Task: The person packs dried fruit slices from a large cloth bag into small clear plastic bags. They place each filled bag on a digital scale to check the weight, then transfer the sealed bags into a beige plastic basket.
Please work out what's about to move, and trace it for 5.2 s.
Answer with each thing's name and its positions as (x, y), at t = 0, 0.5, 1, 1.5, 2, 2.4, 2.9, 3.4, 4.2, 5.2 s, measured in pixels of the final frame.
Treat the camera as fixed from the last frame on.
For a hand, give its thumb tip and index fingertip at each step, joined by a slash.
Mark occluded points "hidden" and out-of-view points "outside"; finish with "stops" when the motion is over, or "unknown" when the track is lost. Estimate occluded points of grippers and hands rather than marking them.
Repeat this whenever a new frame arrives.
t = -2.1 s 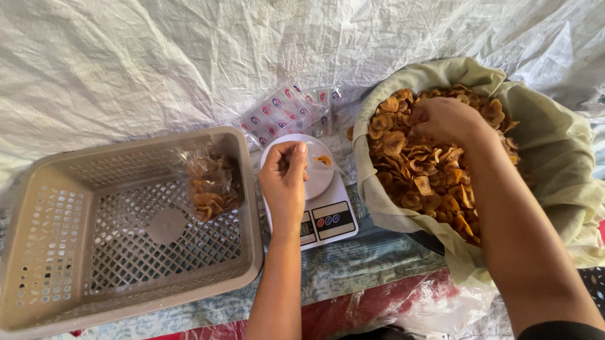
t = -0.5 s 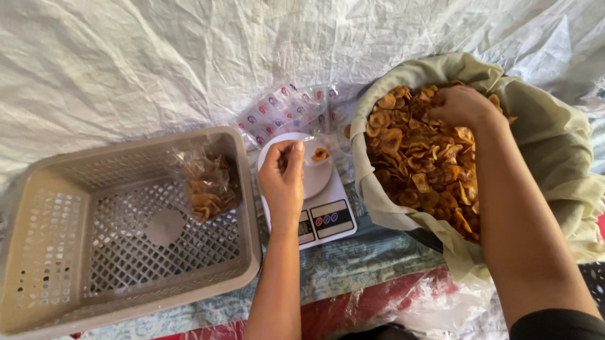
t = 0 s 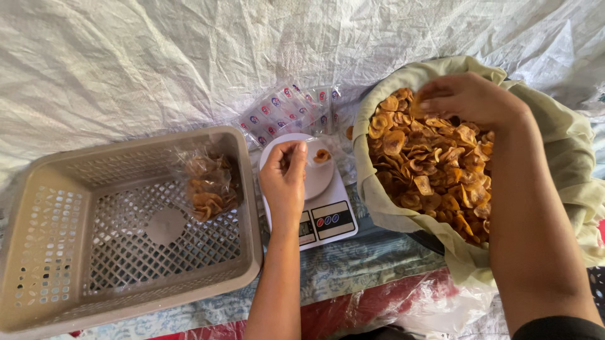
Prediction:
left hand: (303, 145)/(305, 148) (297, 144)/(302, 144) (290, 144)/(292, 144) stops
right hand: (419, 106)/(414, 95) (312, 155)/(309, 147) (416, 108)/(416, 99) (425, 126)/(423, 109) (420, 115)/(422, 108) (437, 94)/(430, 92) (420, 117)/(417, 108) (415, 116)/(410, 110) (408, 136)/(406, 126) (308, 147)/(304, 137)

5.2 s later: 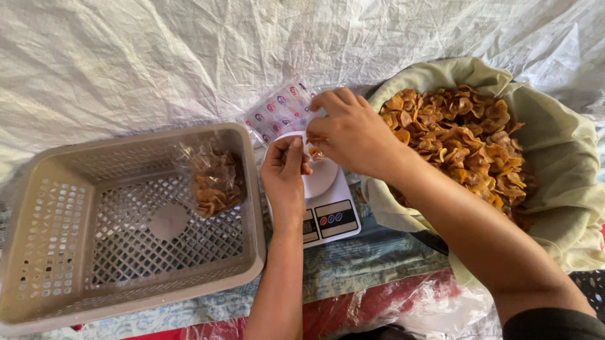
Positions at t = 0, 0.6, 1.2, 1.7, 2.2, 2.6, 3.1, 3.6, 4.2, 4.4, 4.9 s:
right hand: (316, 145)/(312, 136) (418, 75)/(417, 69) (430, 121)/(437, 112) (437, 103)/(434, 99) (431, 123)/(428, 118) (447, 105)/(438, 101) (425, 122)/(426, 116) (431, 118)/(428, 120) (422, 126)/(428, 127) (437, 115)/(436, 117) (410, 133)/(409, 125)

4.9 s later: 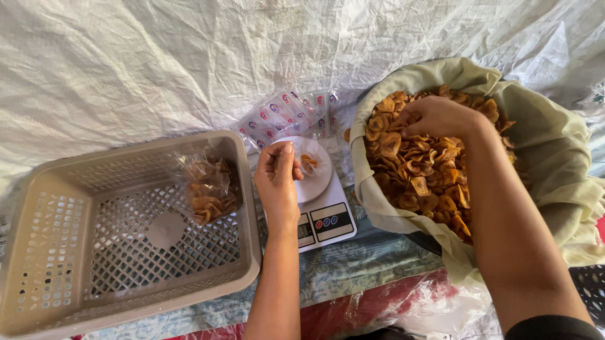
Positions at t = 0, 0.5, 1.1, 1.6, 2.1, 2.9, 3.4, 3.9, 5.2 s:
small clear plastic bag with a few fruit slices: (308, 161) (310, 163) (305, 164) (300, 159) (300, 160) (302, 160) (304, 162) (300, 167) (295, 163)
golden dried fruit slice: hidden (312, 127) (302, 159) hidden hidden hidden hidden hidden hidden
golden dried fruit slice: hidden hidden hidden hidden hidden (378, 128) (353, 132) (330, 181) (310, 146)
right hand: (400, 134)/(399, 125) (325, 136)/(316, 124) (308, 154)/(298, 142) (299, 139)/(286, 123) (403, 93)/(400, 91) (377, 140)/(377, 114) (359, 121)/(352, 112) (325, 172)/(303, 159) (315, 138)/(310, 129)

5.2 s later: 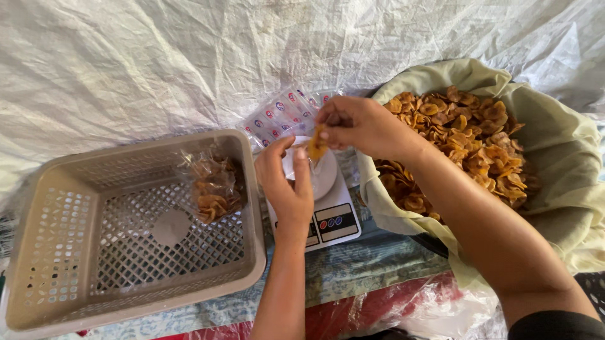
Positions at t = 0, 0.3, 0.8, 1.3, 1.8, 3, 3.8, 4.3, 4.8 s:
small clear plastic bag with a few fruit slices: (302, 161) (305, 152) (303, 153) (304, 156) (304, 157) (315, 152) (315, 152) (312, 151) (312, 158)
golden dried fruit slice: (318, 144) (308, 140) (295, 139) (290, 139) (291, 140) hidden hidden hidden hidden
left hand: (301, 153)/(292, 142) (300, 145)/(301, 135) (287, 143)/(297, 139) (288, 142)/(296, 140) (288, 144)/(296, 141) (312, 162)/(306, 156) (318, 166)/(309, 160) (311, 163)/(305, 159) (308, 161)/(299, 158)
right hand: (322, 135)/(317, 126) (317, 147)/(306, 125) (314, 153)/(305, 127) (312, 158)/(302, 131) (313, 155)/(302, 135) (389, 120)/(395, 118) (336, 171)/(328, 167) (326, 171)/(327, 165) (351, 155)/(344, 151)

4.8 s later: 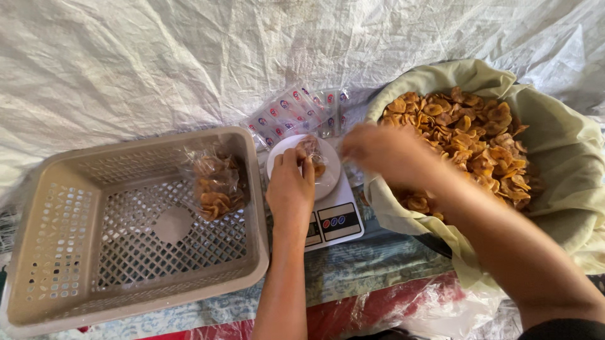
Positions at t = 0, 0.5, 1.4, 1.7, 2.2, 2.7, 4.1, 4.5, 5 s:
golden dried fruit slice: hidden hidden (425, 99) (343, 159) (324, 175) (325, 152) hidden hidden hidden
right hand: (352, 155)/(345, 150) (433, 108)/(442, 109) (435, 97)/(430, 102) (355, 159)/(350, 155) (333, 179)/(331, 174) (335, 158)/(336, 149) (439, 117)/(443, 106) (451, 97)/(444, 99) (456, 90)/(446, 93)

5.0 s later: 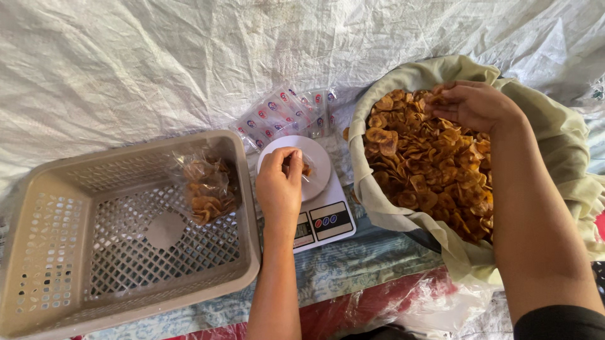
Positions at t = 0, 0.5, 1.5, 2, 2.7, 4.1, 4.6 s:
right hand: (446, 87)/(436, 90) (442, 94)/(426, 84) (436, 107)/(430, 99) (429, 102)/(427, 93) (414, 103)/(411, 97) (400, 84)/(397, 78) (431, 103)/(434, 97)

